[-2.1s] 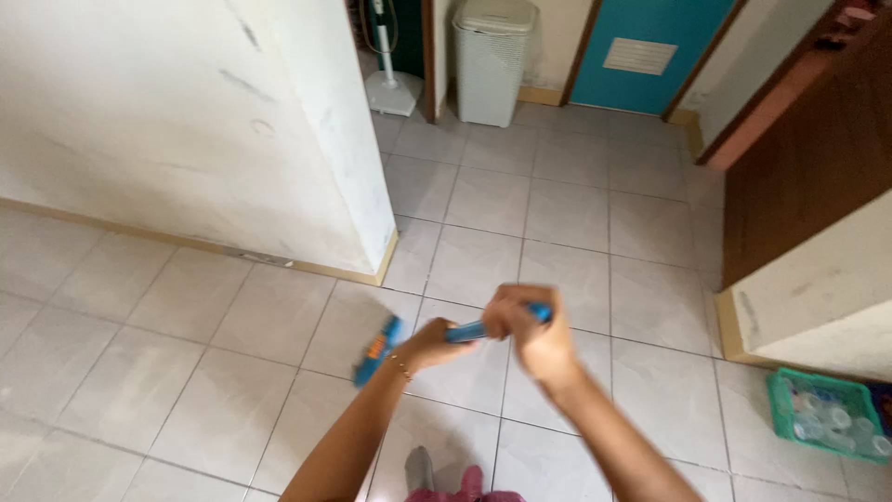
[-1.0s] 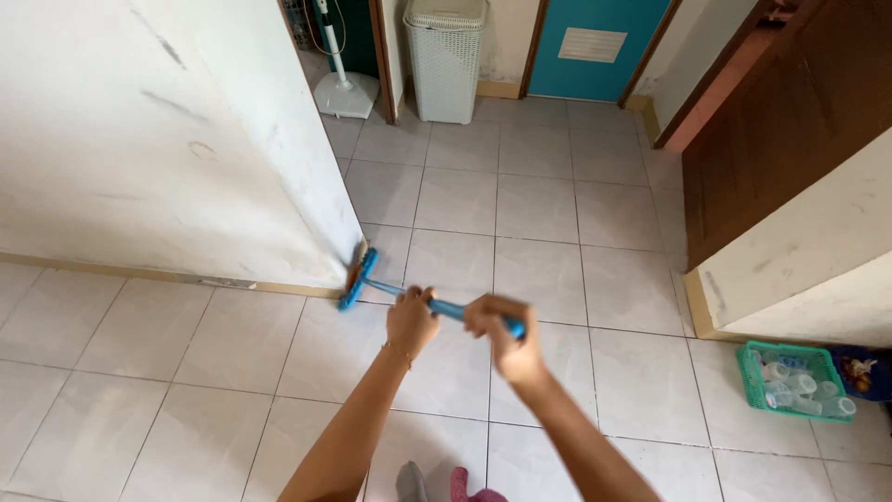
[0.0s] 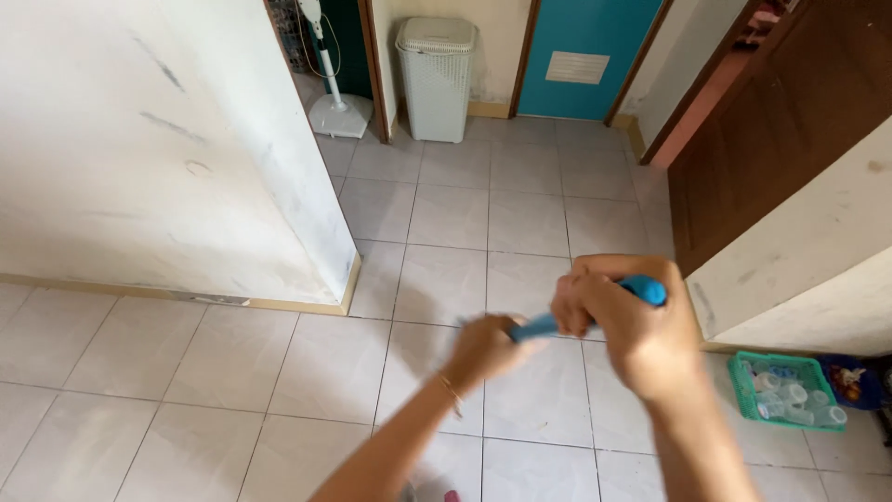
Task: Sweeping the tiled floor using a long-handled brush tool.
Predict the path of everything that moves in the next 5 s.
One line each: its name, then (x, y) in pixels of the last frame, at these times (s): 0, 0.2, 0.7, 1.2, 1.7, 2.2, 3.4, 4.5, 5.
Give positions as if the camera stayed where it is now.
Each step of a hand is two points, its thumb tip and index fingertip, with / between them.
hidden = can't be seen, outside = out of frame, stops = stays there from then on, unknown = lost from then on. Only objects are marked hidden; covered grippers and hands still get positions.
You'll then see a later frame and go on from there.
blue long-handled broom: (519, 332) (445, 305) (563, 357) (562, 357) (478, 335) (585, 403) (552, 321) (444, 306) (560, 326)
left hand: (536, 341)/(527, 347) (452, 305)/(454, 306) (581, 369)/(559, 380) (579, 366)/(564, 374) (483, 341)/(483, 345) (615, 425)/(594, 431) (562, 336)/(543, 346) (440, 313)/(445, 299) (577, 346)/(565, 355)
right hand: (588, 289)/(589, 328) (488, 316)/(475, 324) (585, 309)/(603, 336) (568, 313)/(594, 339) (535, 322)/(522, 321) (522, 348)/(545, 372) (582, 267)/(596, 295) (489, 294)/(487, 312) (564, 244)/(581, 274)

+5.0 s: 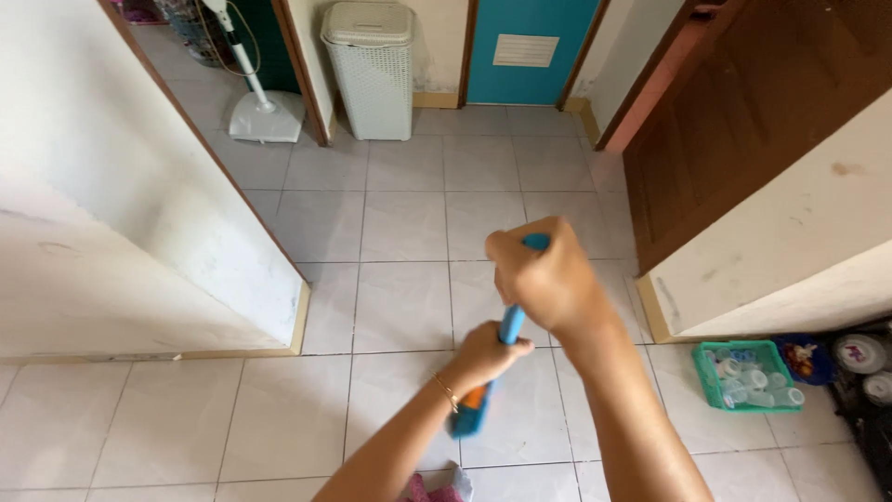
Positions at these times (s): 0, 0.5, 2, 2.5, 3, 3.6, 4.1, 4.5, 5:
blue long-handled broom: (509, 332) (491, 338) (422, 230) (356, 199) (411, 187) (313, 128) (402, 92) (385, 75) (285, 72)
left hand: (531, 345)/(520, 354) (519, 350)/(510, 355) (436, 254)/(444, 245) (377, 224)/(375, 221) (453, 202)/(456, 201) (331, 153)/(326, 157) (434, 140)/(420, 148) (421, 108)/(426, 98) (308, 107)/(303, 106)
right hand: (500, 253)/(519, 285) (425, 255)/(456, 290) (412, 180)/(424, 192) (358, 171)/(363, 181) (369, 122)/(381, 135) (316, 82)/(323, 98) (374, 9)/(384, 25) (341, 10)/(357, 17) (284, 27)/(290, 30)

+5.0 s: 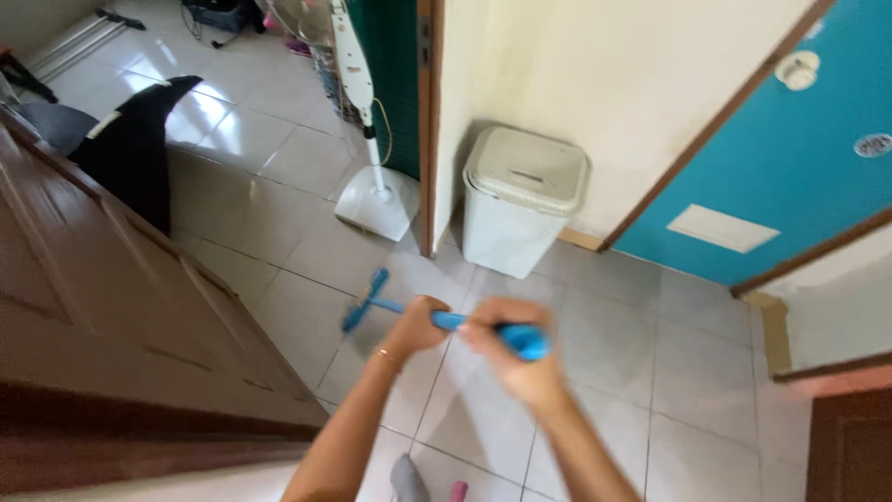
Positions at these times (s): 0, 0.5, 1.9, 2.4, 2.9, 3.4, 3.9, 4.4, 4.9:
blue long-handled broom: (439, 319) (489, 291) (426, 120) (447, 160) (341, 92) (305, 84) (300, 74) (263, 62) (207, 91)
left hand: (452, 326)/(446, 319) (510, 318)/(501, 313) (440, 150)/(439, 145) (472, 191)/(470, 183) (352, 120)/(353, 119) (328, 113)/(327, 119) (325, 97)/(323, 107) (287, 89)/(281, 88) (228, 121)/(223, 125)
right hand: (465, 329)/(473, 336) (512, 253)/(516, 262) (427, 65)/(435, 76) (392, 102)/(402, 109) (344, 43)/(350, 53) (275, 20)/(288, 33) (267, 12)/(280, 21) (253, 36)/(256, 35) (184, 29)/(188, 33)

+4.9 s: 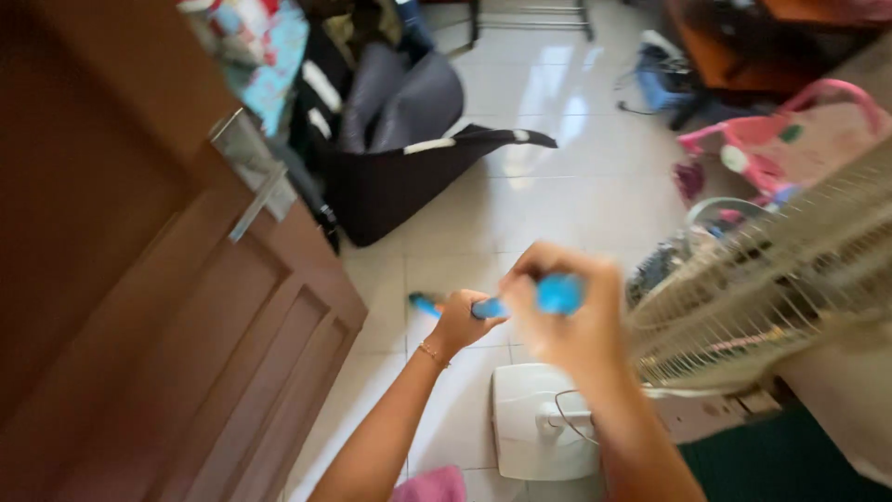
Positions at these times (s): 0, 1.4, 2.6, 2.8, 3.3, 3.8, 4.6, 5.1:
blue long-handled broom: (484, 308) (447, 250) (436, 168) (443, 135) (507, 133) (544, 113) (654, 76) (684, 104)
left hand: (497, 318)/(487, 312) (461, 280)/(445, 287) (470, 187)/(468, 195) (446, 145)/(453, 153) (524, 173)/(513, 175) (563, 145)/(560, 137) (647, 125)/(641, 129) (673, 144)/(666, 144)
right hand: (514, 280)/(512, 290) (476, 148)/(475, 161) (418, 142)/(426, 141) (431, 88)/(441, 94) (513, 54)/(524, 66) (538, 50)/(547, 53) (685, 9)/(686, 17) (711, 61)/(707, 71)

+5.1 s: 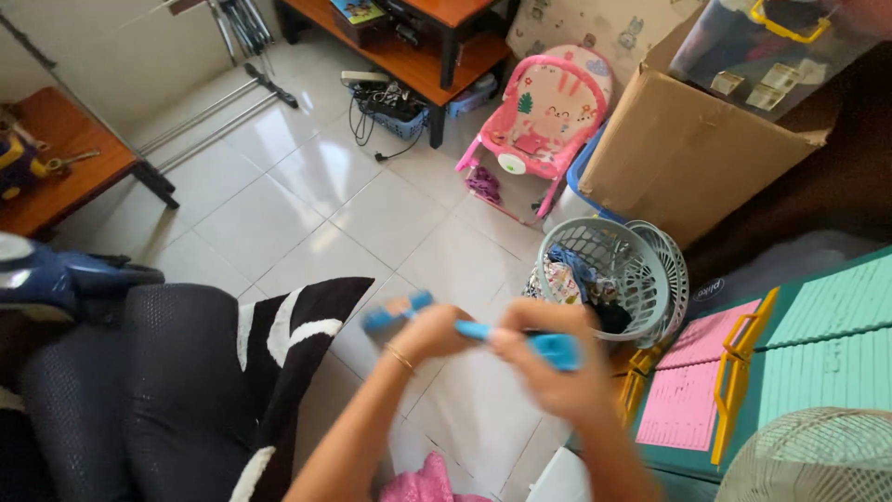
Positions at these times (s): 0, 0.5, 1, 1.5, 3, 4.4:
blue long-handled broom: (467, 329) (465, 261) (426, 229) (440, 219) (302, 100) (290, 52)
left hand: (480, 341)/(465, 337) (492, 302)/(467, 305) (437, 254)/(435, 244) (475, 252)/(459, 269) (348, 148)/(332, 160) (336, 100)/(325, 114)
right hand: (496, 331)/(508, 349) (472, 171)/(484, 189) (440, 206)/(444, 220) (404, 125)/(413, 142) (264, 5)/(277, 18) outside

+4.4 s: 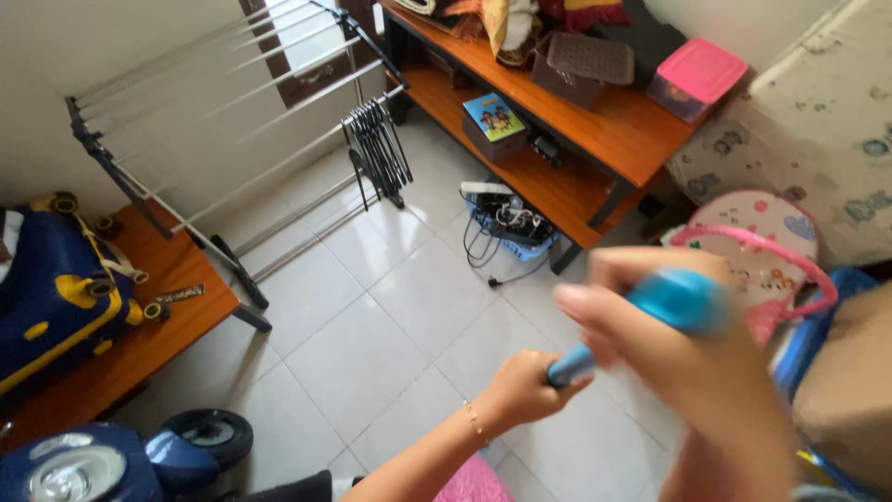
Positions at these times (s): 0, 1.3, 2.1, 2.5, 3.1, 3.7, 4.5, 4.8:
blue long-handled broom: (563, 371) (464, 227) (502, 247) (386, 213) (509, 264) (581, 260) (789, 439) (812, 476)
left hand: (587, 382)/(560, 391) (474, 272)/(456, 265) (525, 297)/(526, 288) (401, 227)/(407, 214) (534, 290)/(544, 284) (579, 280)/(588, 266) (775, 488)/(788, 495) outside
right hand: (576, 297)/(609, 336) (494, 180)/(504, 199) (506, 166)/(532, 186) (408, 193)/(418, 206) (480, 191)/(504, 201) (610, 256)/(621, 273) (858, 363)/(883, 402) (789, 341)/(802, 369)

